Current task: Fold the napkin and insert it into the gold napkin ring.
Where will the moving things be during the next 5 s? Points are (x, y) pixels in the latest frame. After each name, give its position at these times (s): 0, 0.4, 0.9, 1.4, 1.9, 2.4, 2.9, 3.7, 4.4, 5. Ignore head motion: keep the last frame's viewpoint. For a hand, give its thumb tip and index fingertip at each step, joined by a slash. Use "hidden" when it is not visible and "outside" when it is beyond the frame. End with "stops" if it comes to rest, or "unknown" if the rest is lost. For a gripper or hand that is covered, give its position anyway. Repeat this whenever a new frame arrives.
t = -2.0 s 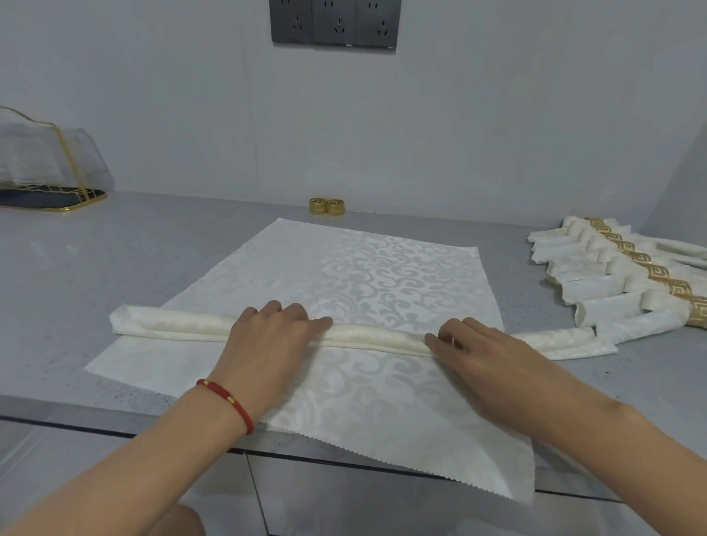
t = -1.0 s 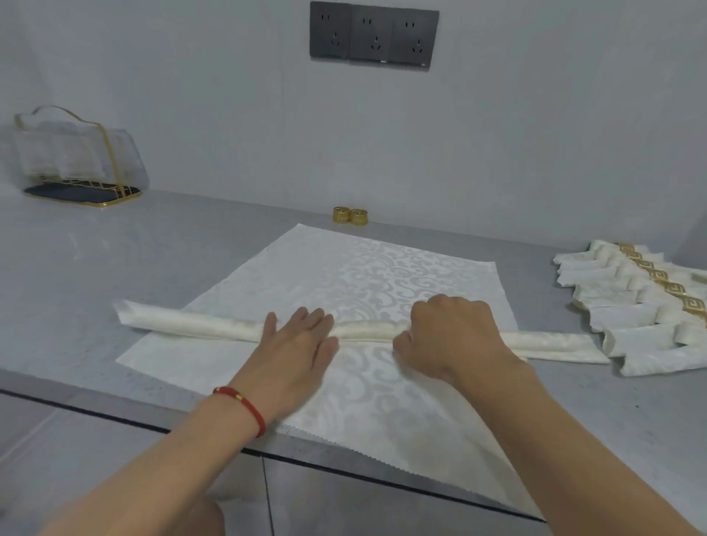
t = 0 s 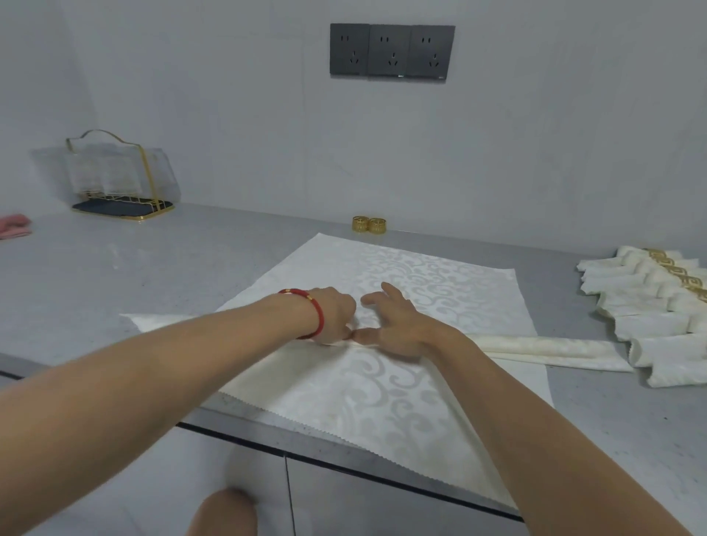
cream patterned cloth napkin: (353, 339) (351, 340) (402, 342) (403, 342) (397, 349) (392, 330) (396, 332) (407, 324) (412, 328) (350, 261)
left hand: (353, 329)/(344, 316) (325, 335)/(351, 340) (376, 336)/(366, 340) (377, 335)/(359, 340) (378, 338)/(357, 340) (380, 315)/(371, 321) (393, 326)/(384, 318) (397, 319)/(394, 317) (399, 323)/(401, 306) (321, 261)/(319, 252)
right hand: (352, 334)/(362, 297) (348, 335)/(363, 293) (423, 316)/(424, 323) (434, 326)/(432, 320) (416, 344)/(419, 339) (407, 329)/(422, 326) (402, 327)/(399, 310) (403, 317)/(401, 315) (411, 320)/(406, 318) (380, 241)/(379, 247)

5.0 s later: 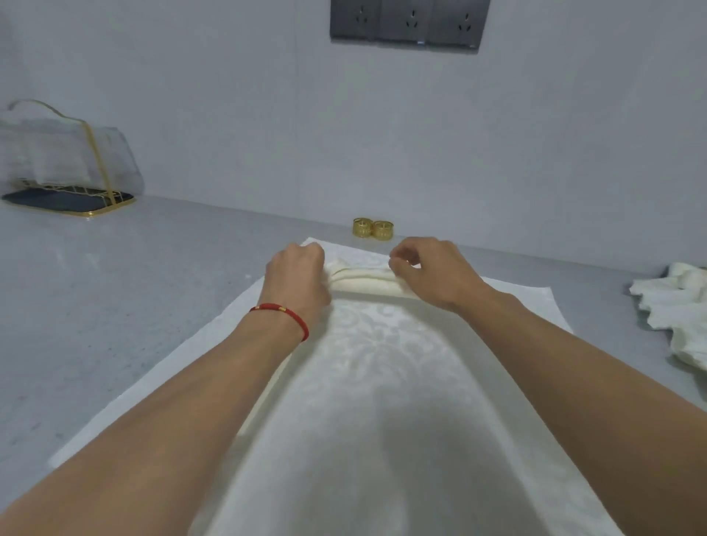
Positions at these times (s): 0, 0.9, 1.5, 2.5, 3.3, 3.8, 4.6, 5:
cream patterned cloth napkin: (356, 283) (341, 269) (442, 281) (480, 313) (509, 316) (524, 322) (510, 337) (499, 333)
gold napkin ring: (382, 230) (416, 212) (544, 315) (495, 318) (522, 324) (536, 327) (522, 330) (511, 327)
left hand: (318, 283)/(316, 272) (318, 283)/(312, 278) (360, 301)/(373, 289) (414, 331)/(419, 323) (429, 316)/(441, 317) (442, 319)/(449, 332) (515, 360)/(506, 286) (501, 333)/(492, 311)
right hand: (396, 257)/(393, 264) (417, 215)/(422, 223) (532, 323)/(546, 296) (474, 337)/(492, 307) (513, 318)/(510, 329) (512, 317)/(504, 319) (494, 329)/(492, 329) (490, 325)/(490, 323)

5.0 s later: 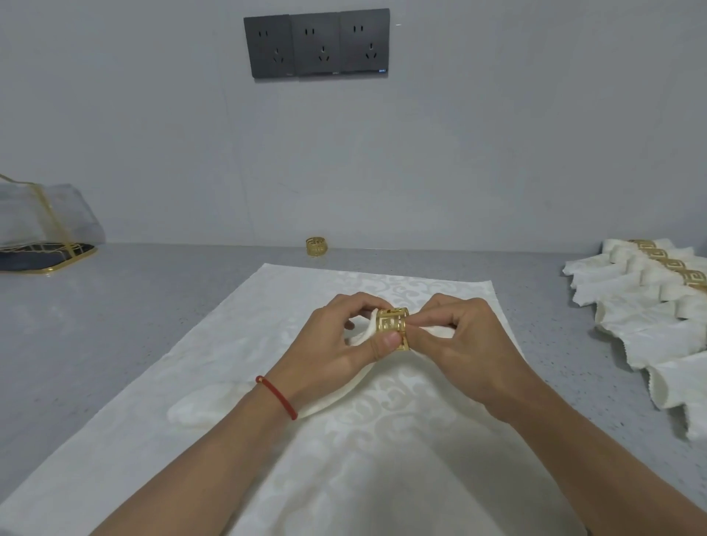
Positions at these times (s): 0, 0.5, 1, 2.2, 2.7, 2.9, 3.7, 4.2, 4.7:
cream patterned cloth napkin: (368, 335) (389, 321) (390, 333) (594, 372) outside outside outside stops
cream patterned cloth napkin: (359, 403) (359, 403) (359, 403) (359, 403) (359, 403) (359, 403) (359, 403) (385, 399) (360, 440)
gold napkin ring: (392, 327) (368, 319) (391, 329) (598, 366) outside outside outside stops
left hand: (401, 332)/(399, 313) (379, 332)/(371, 306) (394, 329)/(391, 311) (547, 361)/(539, 342) outside outside (520, 395)/(541, 379) (421, 513)/(449, 457) outside
right hand: (398, 326)/(393, 325) (420, 315)/(413, 324) (410, 319)/(413, 313) (649, 344)/(620, 360) outside outside outside (508, 487)/(527, 495) outside

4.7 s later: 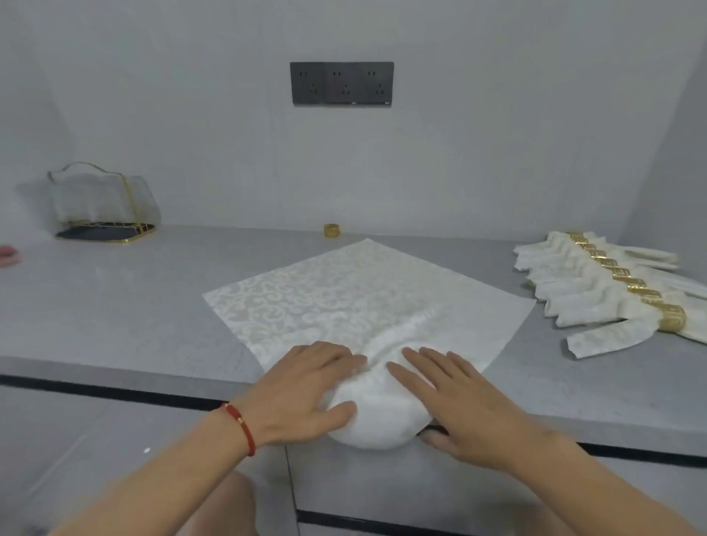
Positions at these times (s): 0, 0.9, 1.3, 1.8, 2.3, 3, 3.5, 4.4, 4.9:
cream patterned cloth napkin: (370, 326) (369, 316) (375, 308) (372, 317) (366, 330) (365, 336) (358, 338) (360, 338) (364, 340)
left hand: (353, 401)/(368, 359) (336, 264)/(328, 277) (347, 248)/(341, 250) (349, 254)/(351, 252) (352, 263)/(354, 261) (359, 266)/(366, 260) (359, 267)/(355, 250) (356, 259)/(362, 259) (356, 262)/(362, 263)
right hand: (414, 431)/(392, 360) (403, 276)/(421, 287) (410, 257)/(409, 260) (396, 257)/(389, 257) (383, 259)/(382, 258) (378, 255)/(377, 257) (374, 255)/(368, 254) (380, 255)/(370, 257) (381, 261)/(377, 267)

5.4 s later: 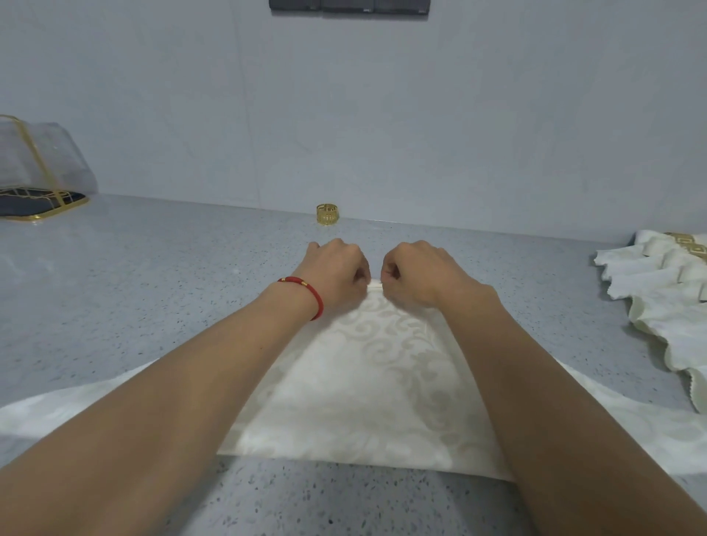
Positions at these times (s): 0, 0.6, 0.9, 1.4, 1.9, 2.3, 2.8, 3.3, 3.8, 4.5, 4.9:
cream patterned cloth napkin: (370, 381) (370, 380) (370, 380) (372, 382) (374, 383) (376, 384) (374, 371) (377, 373) (373, 369) (372, 351) (372, 352)
left hand: (353, 274)/(365, 283) (346, 283)/(353, 293) (340, 282)/(353, 278) (329, 292)/(348, 298) (329, 292)/(342, 297) (335, 301)/(340, 301) (320, 305)/(337, 307) (313, 314)/(333, 315) (312, 312)/(321, 316) (312, 309)/(321, 311) (314, 318)/(321, 326)
right hand: (397, 279)/(387, 283) (408, 285)/(390, 285) (411, 288)/(412, 303) (414, 297)/(398, 299) (425, 302)/(409, 303) (425, 307)/(420, 312) (427, 309)/(412, 314) (443, 322)/(423, 324) (430, 313)/(423, 321) (432, 316)/(424, 321) (431, 319)/(421, 323)

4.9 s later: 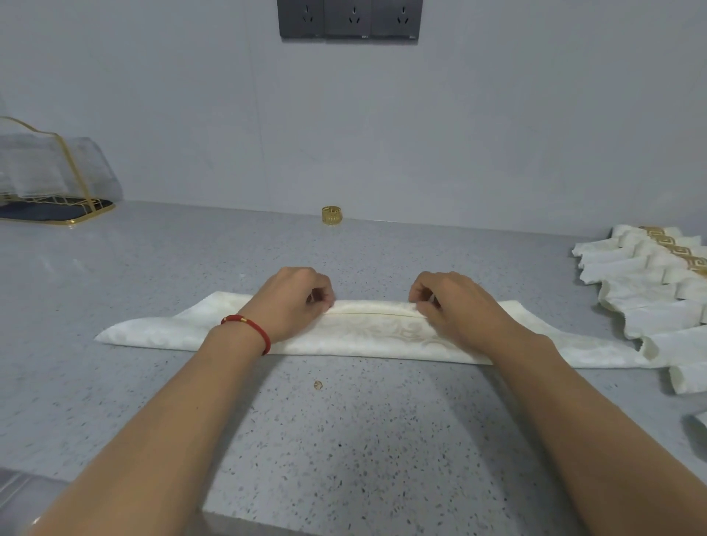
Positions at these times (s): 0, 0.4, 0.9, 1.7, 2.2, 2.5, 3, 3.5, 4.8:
cream patterned cloth napkin: (373, 328) (373, 324) (371, 325) (363, 314) (364, 324) (353, 325) (337, 326) (332, 330) (371, 325)
left hand: (323, 300)/(329, 306) (313, 299)/(331, 301) (318, 302)/(327, 302) (307, 297)/(316, 297) (319, 340)/(331, 314) (317, 340)/(326, 319) (316, 313)/(311, 312) (322, 318)/(312, 305) (346, 318)/(335, 325)
right hand: (423, 300)/(415, 304) (429, 301)/(418, 303) (419, 305)/(419, 306) (415, 301)/(410, 302) (440, 347)/(408, 322) (367, 288)/(372, 284) (331, 298)/(338, 277) (324, 317)/(333, 289) (395, 305)/(406, 295)

